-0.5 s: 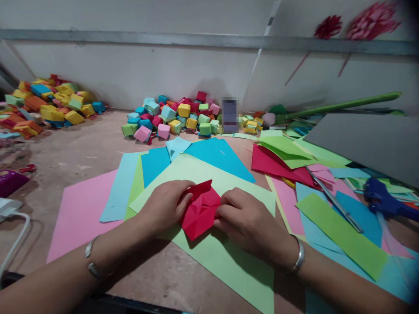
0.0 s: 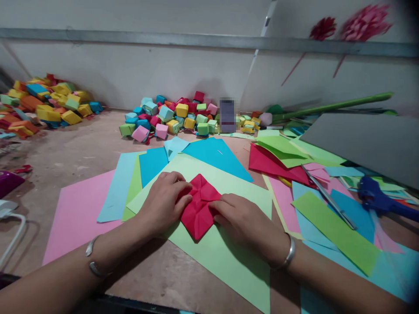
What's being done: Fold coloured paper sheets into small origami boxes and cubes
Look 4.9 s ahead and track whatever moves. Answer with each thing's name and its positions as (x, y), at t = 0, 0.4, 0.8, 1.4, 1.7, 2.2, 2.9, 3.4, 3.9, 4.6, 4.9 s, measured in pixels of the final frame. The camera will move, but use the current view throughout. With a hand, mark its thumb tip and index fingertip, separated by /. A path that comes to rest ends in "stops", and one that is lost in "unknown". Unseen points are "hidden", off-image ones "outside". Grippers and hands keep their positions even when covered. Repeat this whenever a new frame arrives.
red origami paper box: (199, 207) (203, 205) (207, 205) (202, 207) (209, 201) (204, 201) (204, 200) (202, 200) (204, 201) (217, 207) (211, 226)
left hand: (190, 193)/(192, 192) (194, 200)/(195, 191) (192, 209)/(204, 203) (151, 227)/(169, 233) (207, 236)/(201, 226) (194, 214)/(192, 217) (190, 215)/(181, 209) (194, 223)/(207, 222) (166, 237)/(183, 228) (182, 202)/(190, 211) (184, 196)/(197, 208)
right hand: (215, 214)/(211, 211) (220, 205)/(219, 192) (234, 197)/(228, 194) (234, 202)/(232, 202) (238, 204)/(233, 203) unknown

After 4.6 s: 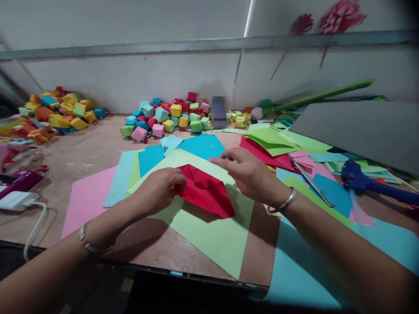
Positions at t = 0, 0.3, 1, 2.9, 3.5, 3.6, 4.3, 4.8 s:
red origami paper box: (204, 191) (198, 206) (197, 197) (179, 196) (187, 203) (189, 204) (195, 171) (189, 175)
left hand: (173, 188)/(180, 195) (175, 182)/(186, 192) (188, 199)/(190, 203) unknown
right hand: (231, 169)/(211, 166) (215, 186)/(207, 193) (201, 206)/(206, 204) (206, 203)/(201, 203) (196, 206)/(199, 205) (199, 200)/(201, 203) (201, 157)/(205, 157) (204, 166)/(199, 163)

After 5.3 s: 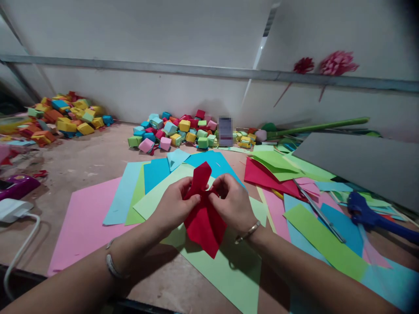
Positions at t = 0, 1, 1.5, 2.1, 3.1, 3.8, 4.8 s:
red origami paper box: (204, 212) (211, 212) (214, 215) (216, 226) (210, 224) (211, 242) (205, 245)
left hand: (207, 197)/(209, 187) (204, 195)/(203, 191) (205, 186)/(202, 183) (205, 184)/(214, 192) (201, 183)/(211, 187) (211, 192)/(219, 206) unknown
right hand: (212, 194)/(212, 188) (216, 187)/(210, 184) (214, 188)/(207, 188) (213, 190)/(206, 192) (220, 201)/(212, 199) (223, 202)/(224, 213) (228, 212)/(225, 220)

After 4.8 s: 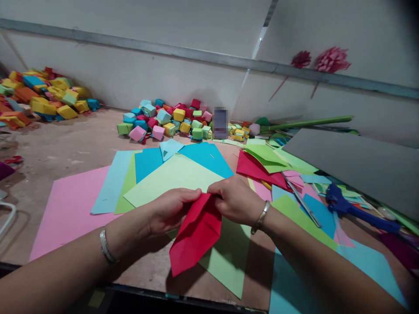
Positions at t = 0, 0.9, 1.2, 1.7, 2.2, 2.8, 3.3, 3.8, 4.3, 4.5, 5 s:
red origami paper box: (197, 232) (190, 221) (198, 172) (197, 168) (191, 176) (198, 183) (204, 178) (202, 182) (202, 188) stops
right hand: (220, 200)/(218, 208) (210, 201)/(213, 205) (209, 182)/(205, 176) (201, 181)/(207, 173) (202, 189)/(197, 187) (205, 185)/(198, 179) (208, 181)/(202, 173) (203, 179)/(201, 176) (207, 180)/(202, 178) (209, 178)/(212, 177) (214, 171)/(212, 184)

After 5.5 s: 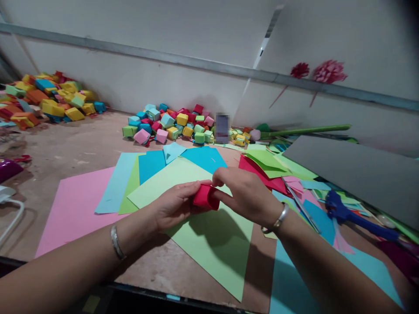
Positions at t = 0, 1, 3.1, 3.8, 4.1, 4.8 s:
red origami paper box: (206, 197) (206, 197) (205, 153) stops
creased lime green paper square: (266, 160) (266, 160) (266, 161) (214, 191) (214, 196) (215, 199)
left hand: (204, 183)/(212, 183) (205, 186)/(213, 190) (209, 202)/(212, 199) (205, 200)/(210, 180) (204, 204)/(206, 184) (209, 210)/(208, 188)
right hand: (216, 190)/(215, 188) (214, 191)/(213, 195) (275, 160)/(277, 155) (246, 217)/(233, 209) (239, 217)/(231, 211) (232, 203)/(229, 200)

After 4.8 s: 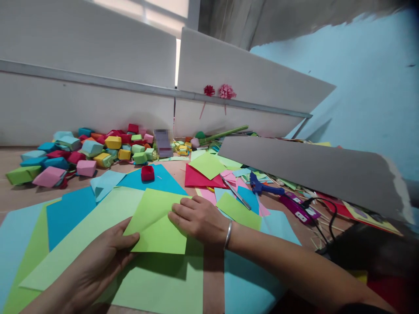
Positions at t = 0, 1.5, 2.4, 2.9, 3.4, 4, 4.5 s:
creased lime green paper square: (159, 222) (155, 236) (133, 263) (155, 241) (153, 237) (148, 224) (152, 212)
flat red paper square: (202, 179) (198, 177) (160, 238) (236, 129) (196, 170) stops
left hand: (151, 239)/(153, 212) (144, 221)/(140, 209) (140, 233)/(146, 216) (142, 232)/(148, 214) (143, 226)/(147, 211) (138, 219)/(138, 201) (136, 218)/(142, 207)
right hand: (175, 219)/(174, 217) (200, 202)/(196, 205) (187, 257)/(179, 259) (254, 132)/(252, 124) (199, 183)/(195, 185) (191, 216)/(167, 203) (183, 207)/(175, 208)

